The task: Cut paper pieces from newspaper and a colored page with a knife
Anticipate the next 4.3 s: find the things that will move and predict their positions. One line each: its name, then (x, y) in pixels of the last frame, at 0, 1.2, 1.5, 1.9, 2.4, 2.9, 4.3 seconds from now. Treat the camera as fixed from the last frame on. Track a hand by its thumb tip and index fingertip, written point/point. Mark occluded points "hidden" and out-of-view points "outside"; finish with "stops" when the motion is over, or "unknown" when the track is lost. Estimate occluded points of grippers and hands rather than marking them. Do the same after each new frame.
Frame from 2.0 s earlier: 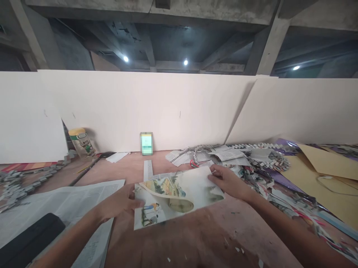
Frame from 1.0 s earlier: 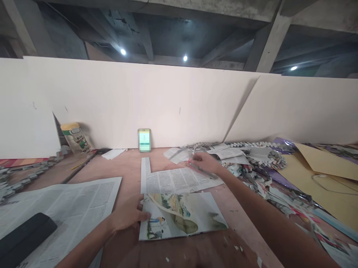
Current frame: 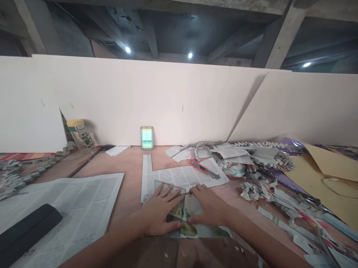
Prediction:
red utility knife: (204, 168) (204, 168) (197, 163) (195, 156) (191, 193) (192, 195) (187, 197)
right hand: (190, 221)/(190, 197) (196, 212)/(195, 199) (198, 170)/(201, 166) (196, 154)/(197, 160) (190, 186)/(188, 190) (191, 192)/(188, 188) (184, 201)/(183, 198)

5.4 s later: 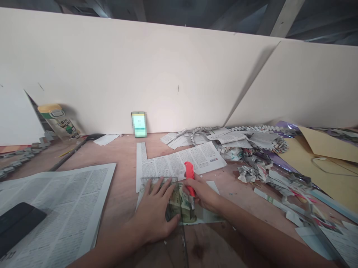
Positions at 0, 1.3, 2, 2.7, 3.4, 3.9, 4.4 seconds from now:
clear plastic set square: (169, 206) (169, 206) (169, 208) (168, 210) (168, 209) (168, 207) (165, 213)
red utility knife: (191, 182) (184, 186) (183, 188) (181, 186) (179, 170) (179, 155) (203, 156)
left hand: (179, 216)/(178, 186) (179, 216)/(178, 186) (183, 228)/(179, 186) (185, 234)/(179, 185) (184, 234)/(178, 184) (184, 233)/(178, 186) (177, 235)/(174, 185)
right hand: (185, 184)/(187, 182) (182, 189)/(182, 191) (182, 190)/(181, 189) (180, 188)/(179, 182) (178, 173)/(179, 170) (177, 161)/(178, 157) (201, 164)/(205, 163)

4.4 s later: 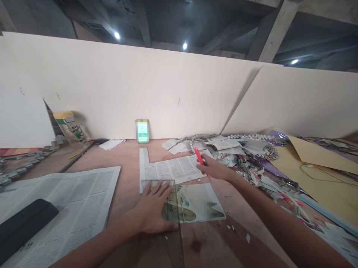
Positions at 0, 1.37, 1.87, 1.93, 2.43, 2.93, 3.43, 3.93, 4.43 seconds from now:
colored illustrated page: (182, 204) (187, 205) (186, 199) (187, 199) (216, 203) (187, 159) (182, 158) stops
clear plastic set square: (167, 208) (133, 211) (133, 211) (133, 211) (133, 211) hidden hidden hidden hidden
red utility knife: (200, 159) (229, 185) stops
left hand: (177, 229)/(175, 186) (177, 201)/(170, 193) (177, 190)/(170, 193) (178, 190)/(171, 193) (174, 182)/(161, 186) (178, 143)/(179, 143) (177, 154)/(176, 152) (176, 156)/(175, 154) (175, 157)/(174, 154)

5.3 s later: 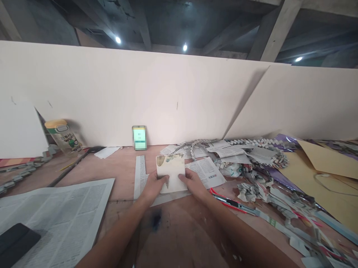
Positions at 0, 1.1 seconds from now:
colored illustrated page: (171, 173) (172, 186)
left hand: (171, 175)/(170, 171) (150, 185)/(153, 175)
right hand: (179, 175)/(177, 174) (181, 176)/(184, 184)

